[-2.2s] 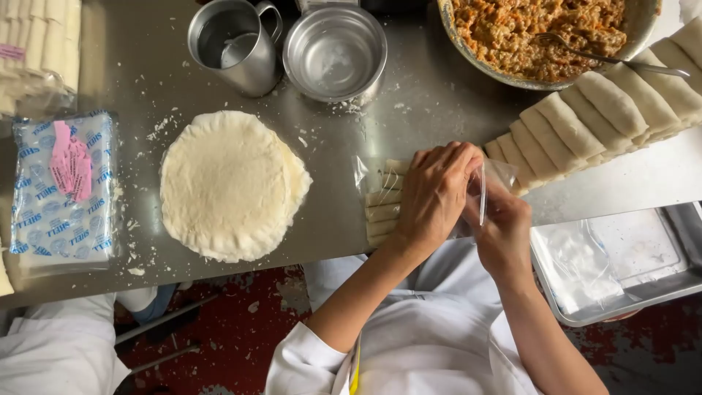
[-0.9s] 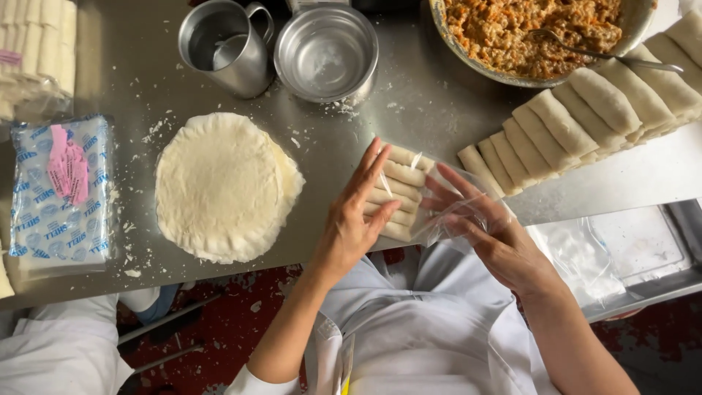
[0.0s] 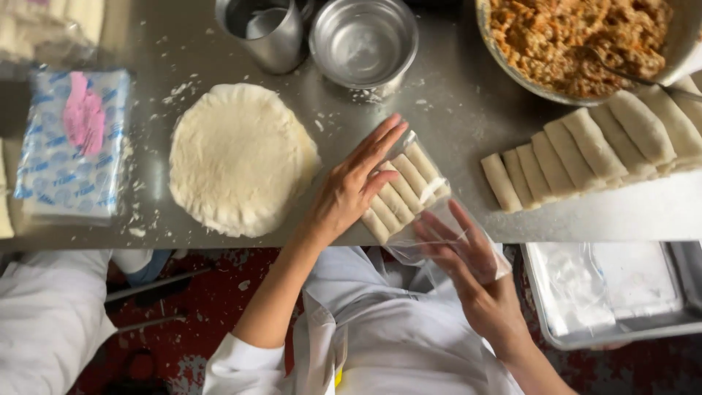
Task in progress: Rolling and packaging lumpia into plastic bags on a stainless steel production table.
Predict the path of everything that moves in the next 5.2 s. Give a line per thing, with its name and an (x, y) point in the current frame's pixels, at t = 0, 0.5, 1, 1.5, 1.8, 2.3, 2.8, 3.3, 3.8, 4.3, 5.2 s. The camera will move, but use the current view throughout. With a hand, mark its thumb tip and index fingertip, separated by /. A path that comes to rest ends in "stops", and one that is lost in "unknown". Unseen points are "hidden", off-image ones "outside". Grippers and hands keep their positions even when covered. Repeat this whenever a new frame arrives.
clear plastic bag of lumpia: (422, 206) (411, 222) (378, 230) (379, 245) (422, 238) (481, 263) stops
bunch of three lumpia rolls: hidden hidden hidden hidden hidden hidden (693, 131) (680, 152) (562, 194) (405, 205) (493, 192)
metal spoon: (649, 82) (649, 82) (649, 82) (649, 82) (649, 82) (649, 82) (649, 82) (649, 82) (649, 82) outside (575, 52)
left hand: (399, 174)/(402, 128) (374, 230)/(368, 192) (412, 289)/(424, 290) (376, 232)/(367, 163) (395, 234)/(397, 190) (546, 202)/(566, 174) (701, 149)/(656, 106) (701, 162)/(688, 126) (600, 223)/(589, 190) (402, 210)/(404, 171) (495, 188)/(485, 141)
right hand: (441, 250)/(451, 202) (437, 259)/(428, 220) (404, 230)/(397, 219) (415, 264)/(428, 213) (446, 234)/(448, 182) outside (692, 149)/outside (690, 167)/outside (610, 230)/(594, 203) outside (489, 25)/(482, 14)

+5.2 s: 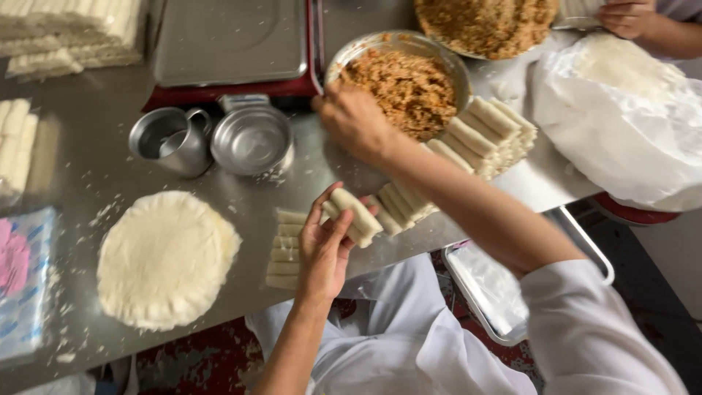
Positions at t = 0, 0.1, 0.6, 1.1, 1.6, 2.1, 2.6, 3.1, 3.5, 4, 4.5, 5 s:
bunch of three lumpia rolls: (352, 216) (344, 220) (317, 234) (258, 301) (278, 304) (309, 306) (314, 285) (310, 276) (321, 268) (332, 227) (361, 239) (366, 253)
metal spoon: (372, 114) (367, 117) (347, 134) stops
left hand: (348, 212)/(338, 184) (342, 217)/(331, 189) (303, 233)/(302, 203) (258, 307)/(253, 262) (281, 328)/(266, 284) (319, 324)/(300, 293) (303, 283)/(299, 243) (323, 280)/(267, 220) (341, 258)/(277, 188) (315, 231)/(321, 206) (353, 256)/(345, 205) (351, 256)/(348, 229)
right hand: (328, 112)/(321, 107) (339, 132)/(333, 125) (471, 125)/(485, 127) (343, 251)/(338, 229) (304, 300)/(283, 285) (326, 306)/(326, 283) (356, 279)/(340, 250) (320, 272)/(299, 224) (318, 260)/(300, 253) (350, 244)/(338, 194) (374, 250)/(370, 215) (368, 282)/(383, 226)

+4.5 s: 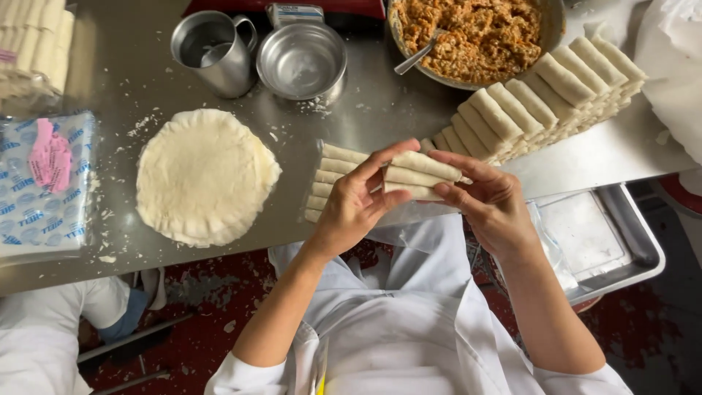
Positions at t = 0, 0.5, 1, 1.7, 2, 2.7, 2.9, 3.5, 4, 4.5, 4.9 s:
clear plastic bag of lumpia: (342, 179) (342, 179) (342, 179) (342, 179) (342, 179) (318, 190) (328, 201) (339, 198) (341, 197) (346, 199) (349, 195)
bunch of three lumpia rolls: (421, 177) (431, 193) (458, 221) (402, 192) (420, 214) (464, 197) (446, 188) (366, 206) (350, 213) (360, 214) (366, 209)
left hand: (412, 194)/(412, 134) (407, 195)/(406, 166) (393, 183)/(417, 165) (411, 196)/(392, 173) (407, 209)/(414, 177) (373, 194)/(379, 144) (393, 176)/(393, 177) (326, 197)/(330, 172) (351, 233)/(321, 194) (367, 237)/(348, 193) (379, 232)/(363, 182)
right hand: (432, 192)/(433, 153) (424, 224)/(453, 164) (464, 201)/(436, 184) (415, 214)/(419, 170) (437, 233)/(433, 204) (481, 223)/(492, 194) (460, 213)/(477, 186) (396, 210)/(381, 186) (377, 216)/(359, 190) (374, 202)/(360, 178) (402, 214)/(402, 216)

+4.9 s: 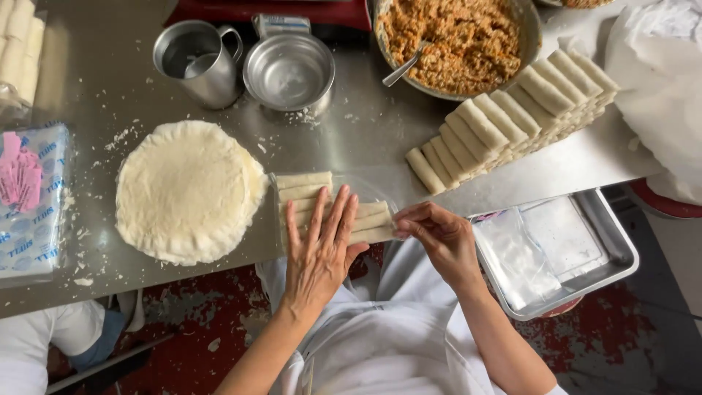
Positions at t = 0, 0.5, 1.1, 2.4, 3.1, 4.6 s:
bunch of three lumpia rolls: hidden (483, 118) (461, 151) (459, 145) (460, 169) (469, 164)
left hand: (373, 244)/(356, 193) (463, 140)/(444, 112) (469, 155)/(469, 128) (471, 148)/(449, 126) (455, 166)/(455, 151) (478, 175)/(472, 144)
right hand: (395, 225)/(395, 227) (478, 131)/(488, 118) (467, 160)/(477, 139) (516, 128)/(523, 114) (475, 172)/(480, 149) (609, 117)/(575, 112)

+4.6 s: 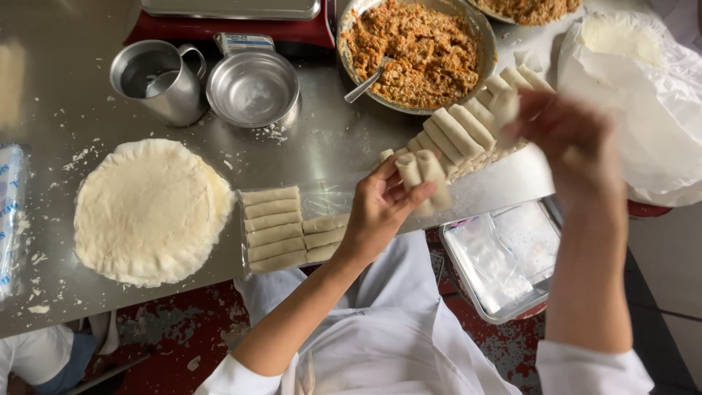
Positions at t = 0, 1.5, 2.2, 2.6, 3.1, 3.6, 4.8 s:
clear plastic bag of lumpia: (298, 227) (298, 227) (305, 227) (295, 232) (293, 235) (297, 232) (281, 224)
bunch of three lumpia rolls: (326, 238) (326, 238) (326, 238) (312, 244) stops
bunch of three lumpia rolls: (423, 179) (325, 175) (399, 276) (359, 292) (419, 224) (363, 216) (321, 202)
left hand: (430, 190)/(426, 160) (304, 188)/(306, 152) (302, 192)/(293, 172) (291, 212)/(290, 193) (338, 204)/(354, 219) (355, 204)/(349, 202) unknown
right hand: (552, 131)/(520, 127) (349, 172)/(357, 147) (427, 268)/(405, 259) (377, 294)/(363, 277) (440, 230)/(423, 210) (368, 222)/(370, 198) (345, 208)/(342, 185)

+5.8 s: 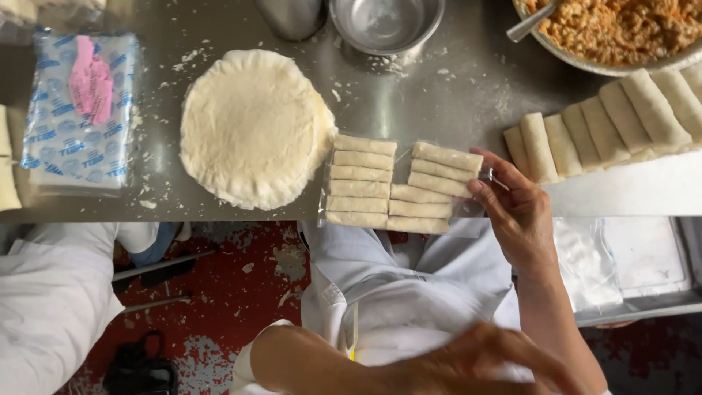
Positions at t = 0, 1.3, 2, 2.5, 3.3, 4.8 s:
bunch of three lumpia rolls: (444, 170) (443, 172) (441, 169) (449, 156) (439, 178) (444, 160)
left hand: (541, 391)/(581, 388) outside/(539, 385) unknown
right hand: (470, 182)/(474, 155) (469, 186)/(472, 156) (471, 182)/(469, 149) (475, 179)/(474, 155) (470, 191)/(468, 167) (486, 212)/(492, 168)

